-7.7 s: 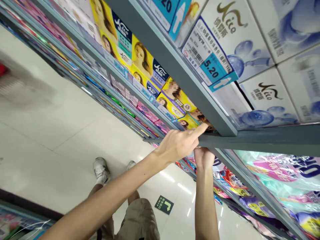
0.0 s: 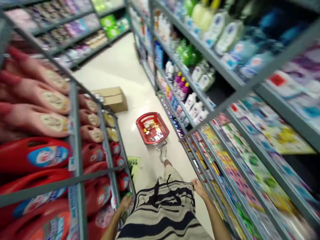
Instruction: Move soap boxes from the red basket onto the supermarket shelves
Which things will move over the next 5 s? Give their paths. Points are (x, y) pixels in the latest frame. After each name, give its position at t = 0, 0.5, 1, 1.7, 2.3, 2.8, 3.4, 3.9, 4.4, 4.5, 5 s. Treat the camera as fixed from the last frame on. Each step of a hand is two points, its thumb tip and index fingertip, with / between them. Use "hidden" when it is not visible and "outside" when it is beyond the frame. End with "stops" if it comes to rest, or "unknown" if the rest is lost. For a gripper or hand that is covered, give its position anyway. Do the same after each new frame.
purple and white LUX soap box: hidden (155, 124) (155, 131) (145, 113) (181, 148) outside outside outside outside outside outside
right hand: (188, 181)/(189, 181) (159, 131)/(160, 131) (156, 133)/(157, 129) (148, 118)/(151, 111) (185, 161)/(186, 161) outside outside outside outside outside outside

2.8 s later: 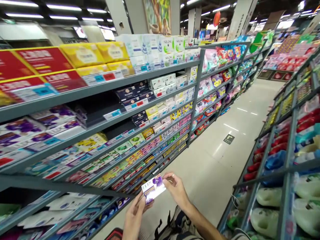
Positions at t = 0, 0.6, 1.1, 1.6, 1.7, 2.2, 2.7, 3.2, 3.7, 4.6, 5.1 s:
purple and white LUX soap box: (154, 188) (190, 134) (188, 120) (205, 121) (206, 123) (198, 135) (168, 172) (156, 178) (149, 163) (37, 122) (48, 116)
left hand: (146, 194)/(146, 188) (185, 137)/(181, 137) (183, 122)/(179, 123) (204, 122)/(196, 124) (207, 124)/(198, 126) (199, 139)/(190, 140) (163, 179)/(158, 176) (151, 188)/(147, 184) (144, 170)/(140, 166) (31, 139)/(26, 130) (49, 132)/(31, 121)
right hand: (164, 179)/(164, 178) (199, 137)/(197, 133) (194, 121)/(192, 119) (210, 121)/(206, 120) (212, 121)/(207, 121) (205, 132)/(200, 131) (178, 169)/(174, 165) (166, 172)/(163, 170) (158, 157)/(155, 155) (53, 126)/(54, 116) (60, 117)/(62, 111)

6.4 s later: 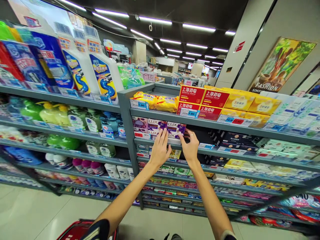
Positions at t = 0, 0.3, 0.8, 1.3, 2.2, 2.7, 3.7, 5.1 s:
left hand: (169, 145)/(169, 132) (171, 145)/(169, 132) (171, 147)/(168, 134) (140, 136)/(143, 133) (153, 137)/(155, 135) (166, 138)/(166, 130) (144, 182)/(145, 178) outside
right hand: (181, 135)/(184, 129) (178, 134)/(186, 125) (179, 135)/(187, 125) (155, 139)/(155, 135) (163, 139)/(163, 138) (181, 134)/(184, 129) (181, 169)/(181, 166) outside

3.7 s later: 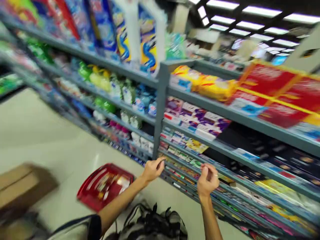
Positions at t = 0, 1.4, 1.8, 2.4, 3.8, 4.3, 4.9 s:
yellow and white SOLING soap box: hidden (95, 177) (104, 178) (97, 182) outside outside outside
left hand: (163, 161)/(164, 158) (101, 209)/(107, 209) (102, 212)/(107, 213) (91, 199)/(94, 202) outside outside outside
right hand: (204, 166)/(203, 162) (105, 183)/(107, 182) (103, 179)/(105, 178) (100, 179)/(103, 179) outside outside outside

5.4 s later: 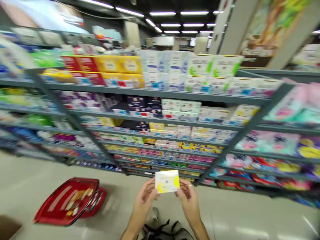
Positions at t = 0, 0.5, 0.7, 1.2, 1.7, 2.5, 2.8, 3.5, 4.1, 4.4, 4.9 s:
yellow and white SOLING soap box: (167, 181) (184, 187) (188, 190) (218, 194) (243, 195) (228, 144) (232, 143) (231, 144) (229, 144) (229, 145) (239, 148)
left hand: (157, 188)/(157, 178) (172, 190)/(173, 179) (176, 190)/(177, 179) (218, 203)/(208, 187) (255, 204)/(236, 188) (222, 146)/(216, 137) (226, 145)/(224, 138) (230, 147)/(223, 139) (224, 143)/(219, 139) (222, 144)/(217, 139) (229, 153)/(231, 149)
right hand: (179, 189)/(179, 180) (193, 203)/(195, 193) (198, 203)/(200, 193) (239, 211)/(234, 197) (270, 209)/(259, 195) (241, 149)/(240, 142) (244, 146)/(245, 140) (240, 150)/(243, 143) (243, 147)/(239, 143) (242, 150)/(240, 143) (252, 152)/(229, 146)

